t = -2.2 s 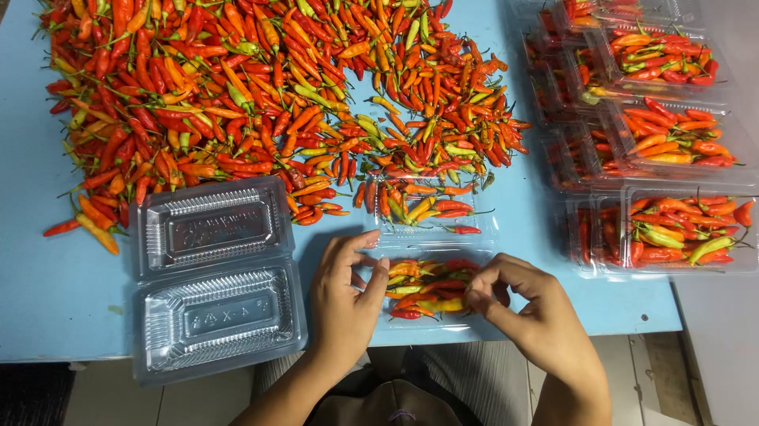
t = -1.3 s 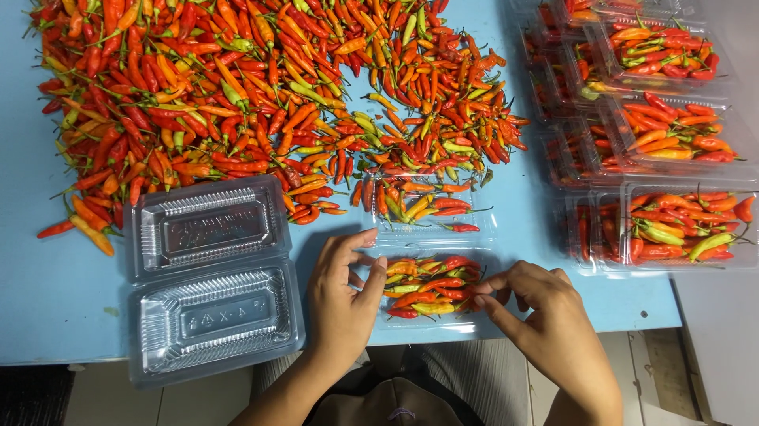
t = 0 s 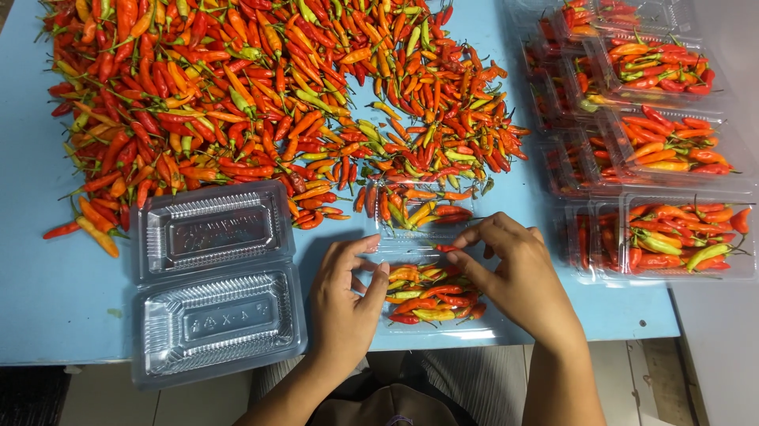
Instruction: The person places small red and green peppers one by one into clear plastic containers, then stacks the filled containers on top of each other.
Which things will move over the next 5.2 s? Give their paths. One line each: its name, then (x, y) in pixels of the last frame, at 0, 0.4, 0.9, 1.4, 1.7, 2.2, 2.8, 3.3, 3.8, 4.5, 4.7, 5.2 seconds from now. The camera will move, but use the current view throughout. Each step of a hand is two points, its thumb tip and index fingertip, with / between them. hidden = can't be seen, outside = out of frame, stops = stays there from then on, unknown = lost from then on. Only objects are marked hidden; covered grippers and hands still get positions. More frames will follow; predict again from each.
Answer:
small red pepper: (448, 248) (435, 269) stops
slim red pepper: (453, 219) (453, 219) (455, 218) (443, 223) (497, 242) (510, 301) (473, 308) stops
small orange pepper: (455, 195) (455, 195) (455, 195) (455, 195) (455, 195) (455, 195) (455, 195) (455, 195) (454, 198) (451, 204) (465, 200) (472, 275)
right hand: (450, 258)/(454, 251) (451, 269)/(451, 262) (487, 226)/(489, 210) (478, 227)/(480, 228) (512, 249)/(513, 251) (534, 311)/(541, 316) (484, 315)/(479, 306) (481, 241)/(482, 234) (465, 209)/(469, 200) (451, 211)/(460, 206) (470, 212)/(473, 205) (494, 271)/(488, 265)

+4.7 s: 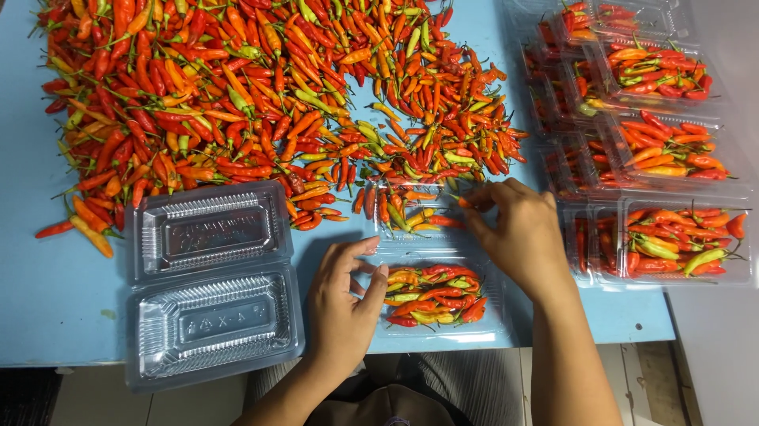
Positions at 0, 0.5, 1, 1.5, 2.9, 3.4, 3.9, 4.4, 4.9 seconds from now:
small orange pepper: (464, 202) (470, 277) (468, 278) (468, 278) hidden hidden hidden hidden hidden
curved red pepper: (444, 221) (444, 221) (444, 221) (439, 220) (406, 268) stops
slim orange pepper: (419, 196) (419, 196) (419, 196) (419, 196) (419, 196) (419, 196) (418, 199) (442, 274) (421, 291)
right hand: (469, 214)/(472, 207) (492, 274)/(486, 268) (485, 265)/(483, 260) (450, 224)/(448, 219) (405, 276)/(401, 266) (423, 228)/(416, 223) (418, 205)/(419, 193) (455, 278)/(466, 279) (424, 291)/(425, 291)

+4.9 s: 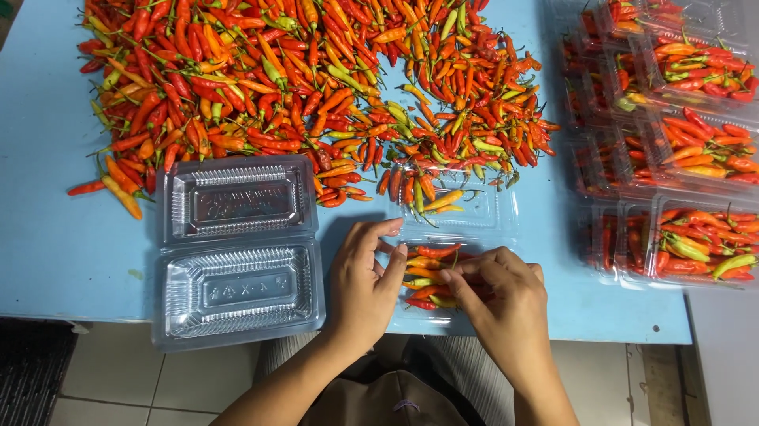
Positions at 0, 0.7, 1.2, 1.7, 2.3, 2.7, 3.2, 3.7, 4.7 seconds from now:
yellow-orange pepper: (444, 201) (444, 201) (444, 201) (444, 202) (526, 251) (486, 261) (477, 254) (477, 254) hidden
right hand: (448, 276)/(449, 275) (445, 283)/(456, 257) (442, 281)/(454, 253) (467, 200)/(467, 185) (546, 261)/(553, 256) (496, 273)/(497, 263) (475, 265)/(468, 248) (487, 265)/(477, 251) (421, 198)/(423, 185)

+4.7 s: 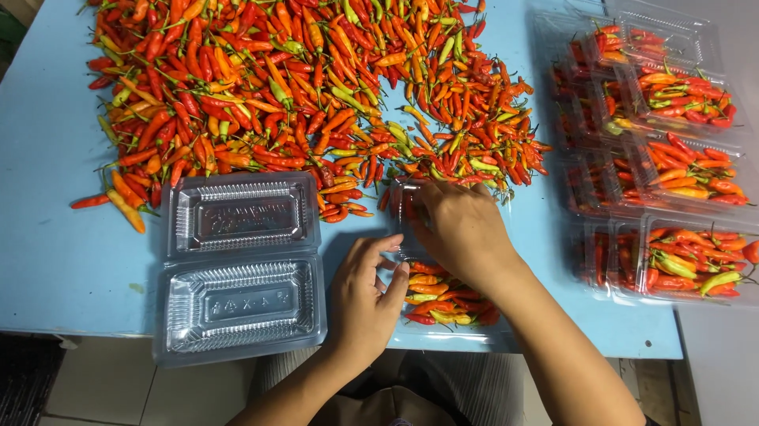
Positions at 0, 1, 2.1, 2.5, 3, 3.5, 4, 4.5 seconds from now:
plump orange pepper: (422, 209) (422, 315) stops
orange-red pepper: hidden hidden (519, 256) (498, 320) (490, 320) (493, 319) stops
thin yellow pepper: (462, 226) (462, 226) (462, 226) (462, 226) (462, 226) (462, 226) (487, 218) (508, 264)
right hand: (420, 214)/(422, 202) (442, 314)/(439, 310) (509, 269)/(522, 261) (509, 315)/(498, 304) (494, 324)/(493, 318) (475, 325)/(477, 316) (477, 220)/(473, 217) (501, 281)/(496, 274)

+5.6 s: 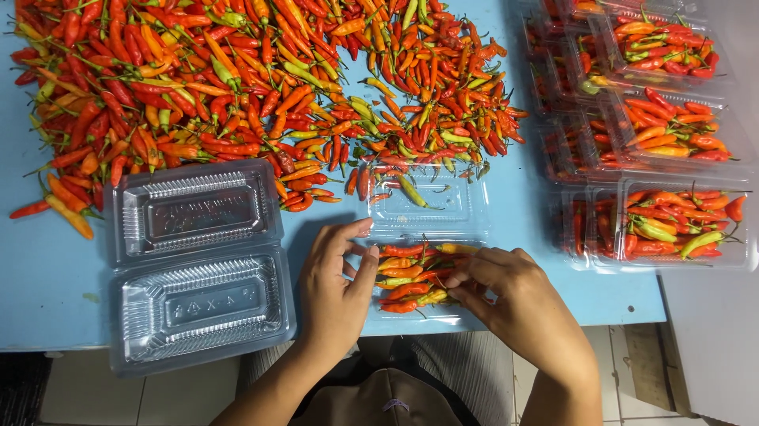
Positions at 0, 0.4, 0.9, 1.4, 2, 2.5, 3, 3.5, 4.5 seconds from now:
clear plastic clamshell container: (431, 245) (429, 245) (424, 249) (426, 249) (427, 249) (430, 248) (433, 244) (455, 224) outside
light green pepper: (412, 192) (412, 192) (407, 194) (450, 213) (455, 271) (464, 264) (473, 256) (473, 256) hidden
left hand: (370, 250)/(372, 227) (370, 250)/(372, 227) (368, 250)/(372, 227) (369, 252)/(370, 226) (370, 251)/(370, 228) (368, 249)/(370, 225) (359, 243)/(361, 222) (362, 244)/(372, 216) outside
right hand: (449, 292)/(449, 288) (451, 293)/(439, 285) (425, 207)/(428, 200) (464, 234)/(470, 230) (455, 276)/(456, 266) (464, 272)/(443, 253) (504, 284)/(499, 256) (526, 273)/(514, 233) outside

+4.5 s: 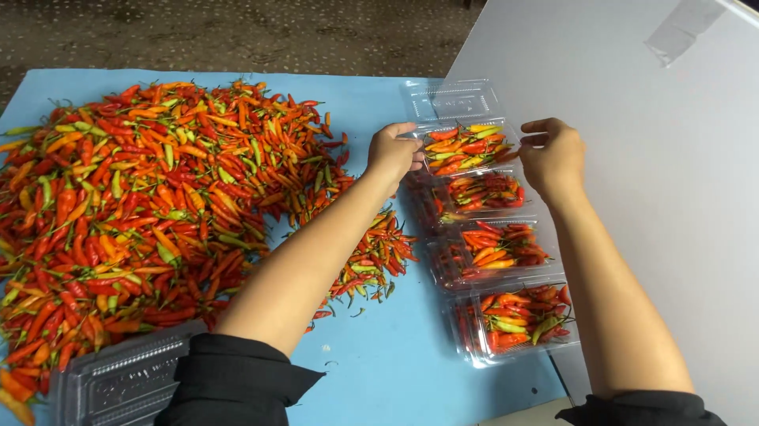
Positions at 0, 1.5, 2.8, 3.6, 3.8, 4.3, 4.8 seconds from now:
clear plastic clamshell container: (460, 128) (449, 146) (454, 144) (429, 163) stops
left hand: (417, 142)/(411, 126) (427, 169)/(427, 167) (431, 157)/(426, 161) (301, 231)/(305, 222) (205, 296)/(206, 273) (134, 361)/(133, 335) (144, 365)/(143, 347)
right hand: (528, 152)/(524, 131) (460, 166)/(458, 157) (501, 156)/(495, 156) (322, 226)/(319, 215) (253, 287)/(246, 277) (191, 343)/(190, 319) (203, 340)/(198, 328)

